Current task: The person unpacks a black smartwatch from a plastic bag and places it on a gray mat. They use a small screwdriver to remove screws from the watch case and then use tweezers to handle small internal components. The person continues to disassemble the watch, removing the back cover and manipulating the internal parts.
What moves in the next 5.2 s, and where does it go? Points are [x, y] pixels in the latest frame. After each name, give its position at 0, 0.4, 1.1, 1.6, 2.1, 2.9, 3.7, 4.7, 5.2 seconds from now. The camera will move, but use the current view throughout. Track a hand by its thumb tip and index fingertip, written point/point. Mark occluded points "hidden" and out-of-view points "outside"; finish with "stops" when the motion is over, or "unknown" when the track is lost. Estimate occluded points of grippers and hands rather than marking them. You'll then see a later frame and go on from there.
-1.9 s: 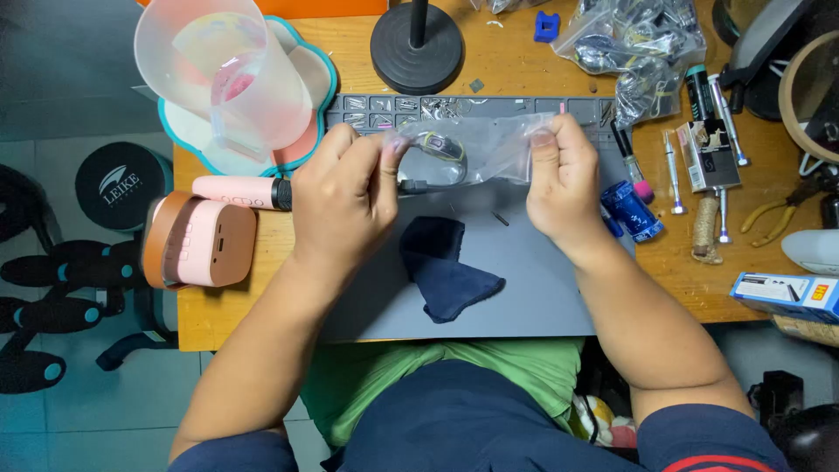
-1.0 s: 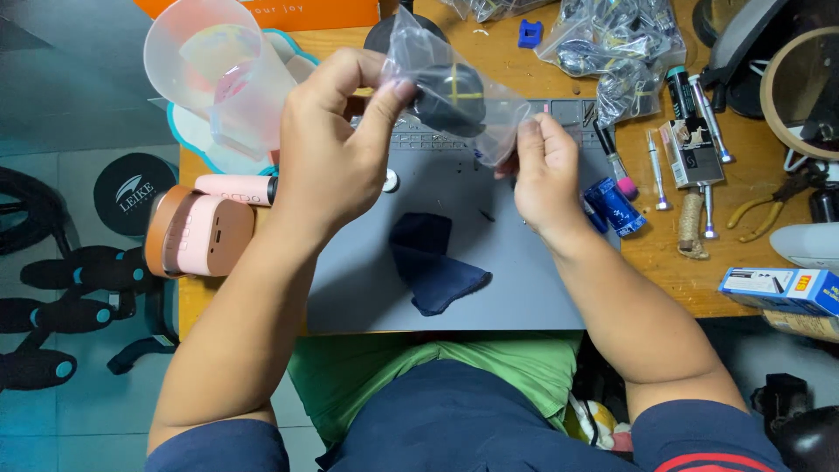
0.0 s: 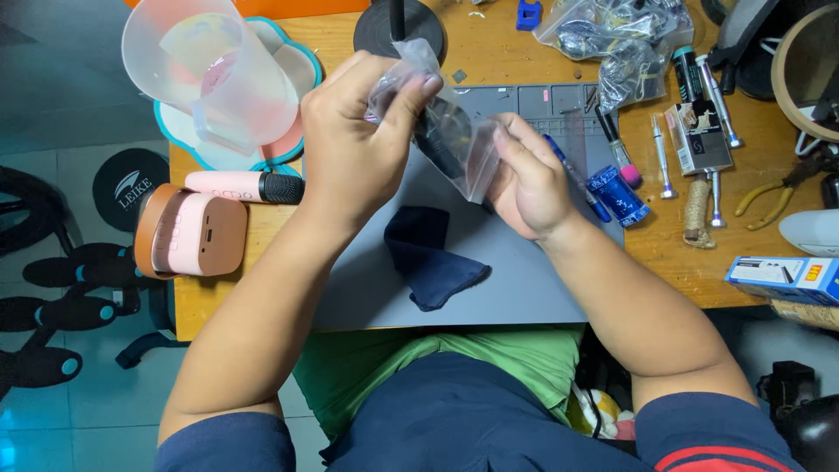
clear plastic bag: [439, 121] [442, 96] [437, 104] [429, 130] [417, 150] [428, 163] [394, 134] [616, 122] hidden
black wristwatch with yellow band: [443, 138] [457, 126] [459, 140] [454, 151] [446, 169] [455, 165] [457, 153] [495, 144] [513, 140]
navy cloth: [430, 260] [430, 260] [430, 260] [430, 260] [430, 260] [430, 260] [430, 260] [430, 260] [454, 283]
left hand: [428, 81]/[424, 86] [458, 131]/[442, 84] [435, 94]/[400, 121] [432, 142]/[435, 118] [409, 124]/[408, 167] [414, 156]/[426, 124] [361, 135]/[377, 116] [594, 111]/[597, 96] [491, 259]/[484, 212]
right hand: [502, 134]/[484, 124] [498, 131]/[474, 125] [494, 137]/[457, 160] [481, 154]/[459, 146] [494, 145]/[452, 163] [488, 155]/[454, 151] [509, 142]/[492, 127] [471, 243]/[458, 236] [514, 175]/[520, 139]

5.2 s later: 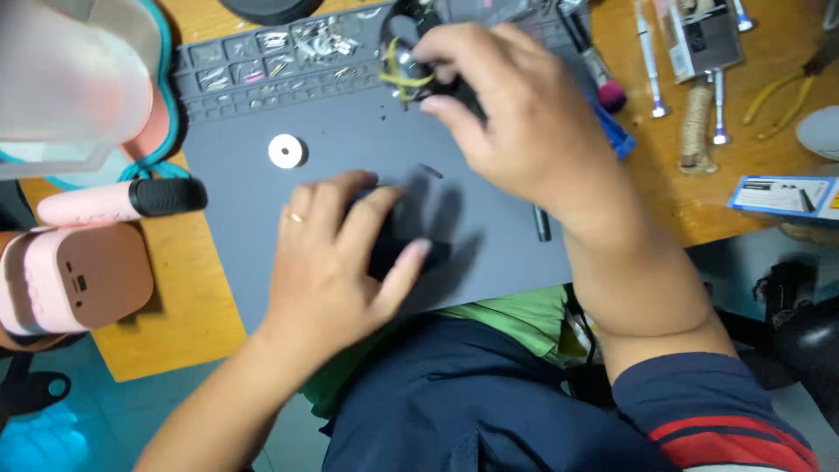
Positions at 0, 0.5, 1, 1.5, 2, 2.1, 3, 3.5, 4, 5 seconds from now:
black wristwatch with yellow band: [413, 59] [392, 78] [339, 113] [323, 119] [313, 144] [332, 189] [360, 213] [349, 177] [358, 138] [344, 170]
navy cloth: [393, 249] [211, 150] [223, 90] stops
silver watch buckle: hidden hidden [330, 121] [339, 163] [347, 201] [350, 211] [352, 234] [320, 206] [322, 145] [357, 150]
left hand: [411, 237]/[390, 179] [208, 178]/[170, 133] [326, 153]/[311, 117] [317, 154]/[331, 109] [281, 144]/[318, 130] [318, 148]/[332, 144] [370, 229]/[384, 161] [332, 152]/[354, 165] [337, 167]/[334, 130] [365, 189]/[338, 130]
right hand: [430, 110]/[418, 59] [421, 105]/[418, 63] [384, 155]/[380, 106] [381, 151]/[353, 106] [372, 161]/[359, 82] [379, 156]/[362, 100] [421, 162]/[425, 150] [389, 132]/[368, 116] [366, 150]/[376, 108] [384, 171]/[368, 145]

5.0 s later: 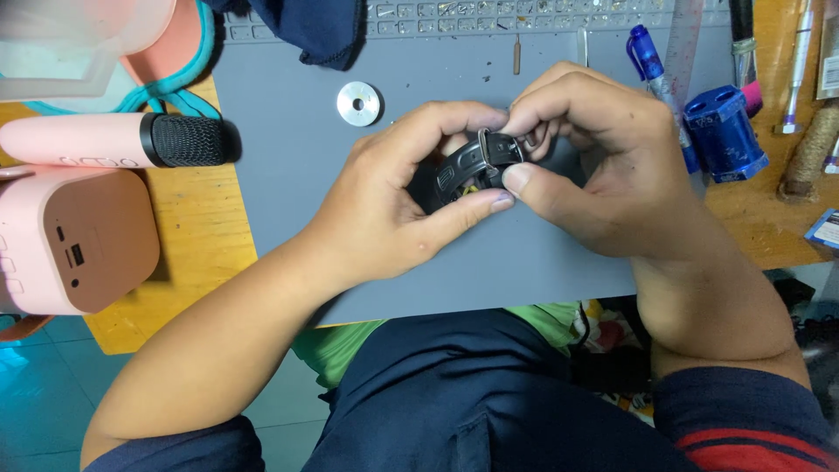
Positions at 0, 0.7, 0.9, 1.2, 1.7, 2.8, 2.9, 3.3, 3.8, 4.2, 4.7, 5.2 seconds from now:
black wristwatch with yellow band: [472, 170] [490, 181] [488, 172] [469, 185] [478, 173] [469, 171] [469, 173] [481, 104] [458, 162] [486, 172] [467, 164] [470, 157]
small screwdriver bit: hidden hidden hidden hidden hidden hidden hidden hidden [543, 146] [515, 150] [505, 148] [505, 151]
silver watch buckle: [498, 148] [490, 177] [477, 168] [477, 175] [489, 163] [488, 143] [495, 159] [439, 85] [464, 109] [474, 129] [469, 125] [476, 137]
left hand: [500, 202]/[493, 122] [488, 219]/[474, 213] [496, 205]/[486, 200] [495, 209]/[494, 201] [489, 187]/[492, 141] [473, 167]/[482, 174] [478, 180]/[488, 184] [426, 109]/[457, 119] [456, 131]/[479, 138] [469, 163]/[494, 145] [469, 156]/[489, 143] [482, 167]/[493, 154]
right hand: [518, 177]/[510, 141] [533, 172]/[532, 147] [527, 158]/[527, 136] [609, 92]/[591, 121] [535, 132]/[523, 132] [487, 183]/[477, 90] [503, 164]/[481, 115] [537, 90]/[551, 33] [529, 154]/[551, 114] [510, 157]/[522, 128] [503, 158]/[515, 136] [507, 143]/[513, 158]

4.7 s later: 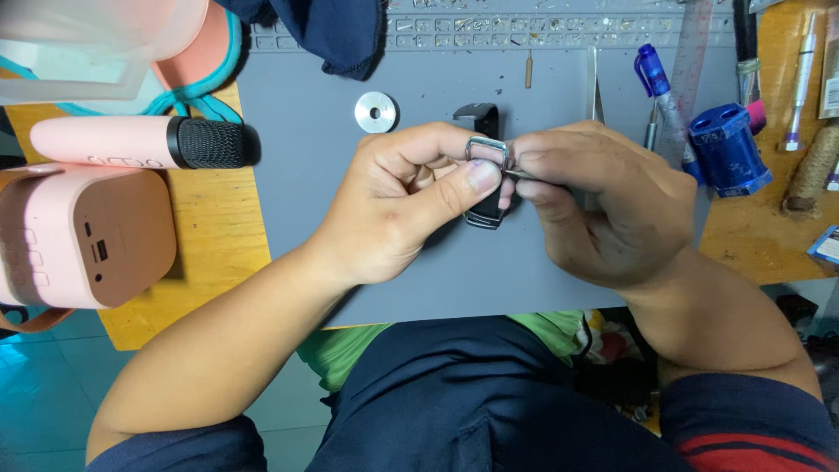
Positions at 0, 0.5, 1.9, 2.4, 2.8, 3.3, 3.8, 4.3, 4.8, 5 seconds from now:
black wristwatch with yellow band: [484, 186] [486, 180] [491, 185] [483, 190] [494, 179] [487, 180] [490, 171] [489, 169] [473, 212] [474, 204]
silver watch buckle: [486, 151] [492, 162] [493, 156] [485, 167] [498, 183] [491, 158] [505, 154] [496, 151] [489, 162] [493, 164]
left hand: [486, 180]/[504, 168] [497, 189]/[507, 177] [496, 183]/[511, 169] [494, 187]/[500, 177] [505, 199]/[510, 190] [493, 181]/[499, 167] [500, 185]/[506, 170] [495, 168]/[513, 151] [492, 175]/[509, 163] [493, 180]/[509, 167]
right hand: [517, 182]/[529, 163] [521, 169]/[525, 182] [531, 153]/[531, 187] [514, 166]/[528, 194] [527, 177]/[533, 193] [516, 175]/[525, 172] [525, 172]/[534, 166] [524, 157]/[518, 157] [502, 187]/[511, 166] [507, 185]/[517, 170]

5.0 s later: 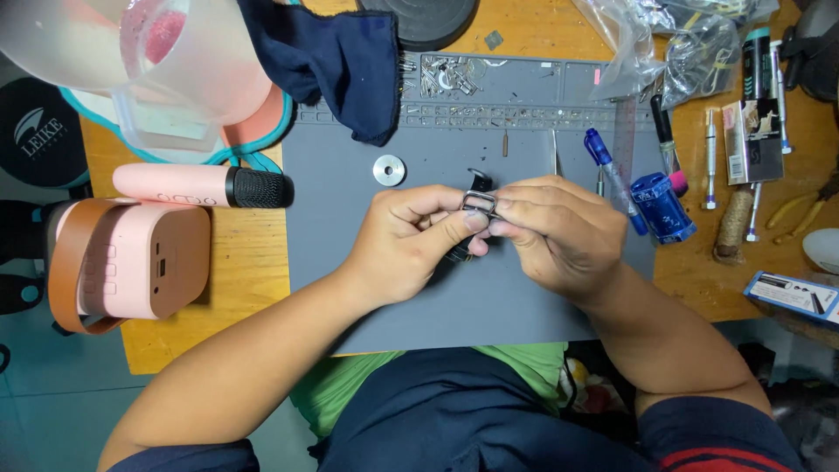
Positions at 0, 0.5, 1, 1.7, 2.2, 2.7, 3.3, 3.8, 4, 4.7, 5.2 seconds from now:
black wristwatch with yellow band: [465, 233] [471, 217] [477, 218] [456, 231] [466, 213] [473, 245] [461, 242] [454, 206] [470, 205] [472, 188] [498, 224]
small screwdriver bit: hidden hidden hidden [537, 144] [503, 167] stops
silver watch buckle: [478, 203] [483, 212] [478, 210] hidden hidden [446, 73] [501, 72] [547, 71] stops
metal tweezers: [556, 155] [556, 155] [556, 155] [556, 155] [556, 155] [556, 155] [556, 155] [556, 155] [566, 158] [604, 165] [617, 178]
left hand: [479, 215]/[490, 206] [482, 222]/[489, 222] [491, 220]/[500, 215] [444, 185]/[463, 201] [480, 232]/[492, 215] [478, 264]/[494, 239] [471, 256]/[486, 229] [471, 219]/[486, 173] [486, 217]/[500, 171] [488, 194]/[492, 166] [480, 212]/[493, 207]
right hand: [489, 214]/[495, 205] [498, 217]/[498, 230] [500, 204]/[508, 228] [526, 151]/[525, 144] [535, 174]/[535, 150] [426, 79]/[442, 59] [501, 60]/[508, 56] [560, 120]/[569, 98] [563, 176]/[566, 131] [569, 201]/[606, 157] [589, 212]/[622, 170]

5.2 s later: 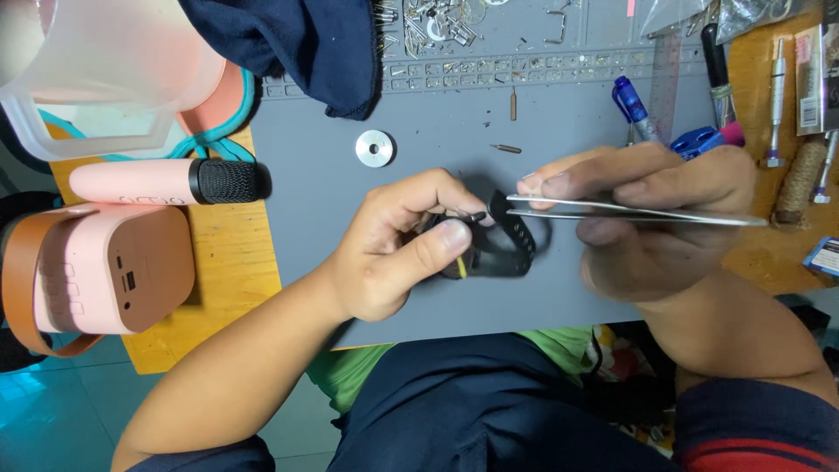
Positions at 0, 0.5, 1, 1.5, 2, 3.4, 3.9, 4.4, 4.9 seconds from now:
black wristwatch with yellow band: [482, 246] [483, 256] [459, 270] [463, 271] [468, 263] [469, 223] [448, 220] [434, 216] [427, 213]
metal tweezers: [629, 211] [625, 206] [580, 233] [579, 236] [576, 231] [612, 30] [617, 147] [518, 282] [496, 268]
left hand: [459, 233]/[477, 225] [449, 214]/[477, 203] [442, 204]/[453, 189] [447, 214]/[455, 192] [446, 205]/[478, 189] [450, 181]/[473, 155] [479, 229]/[488, 172] [457, 218]/[455, 177] [449, 215]/[446, 177]
right hand: [595, 238]/[641, 189] [600, 238]/[631, 187] [544, 251]/[581, 216] [539, 246]/[568, 221] [533, 227]/[581, 215] [576, 30]/[597, 16] [577, 146]/[612, 122] [478, 277]/[504, 275] [470, 250]/[485, 260]

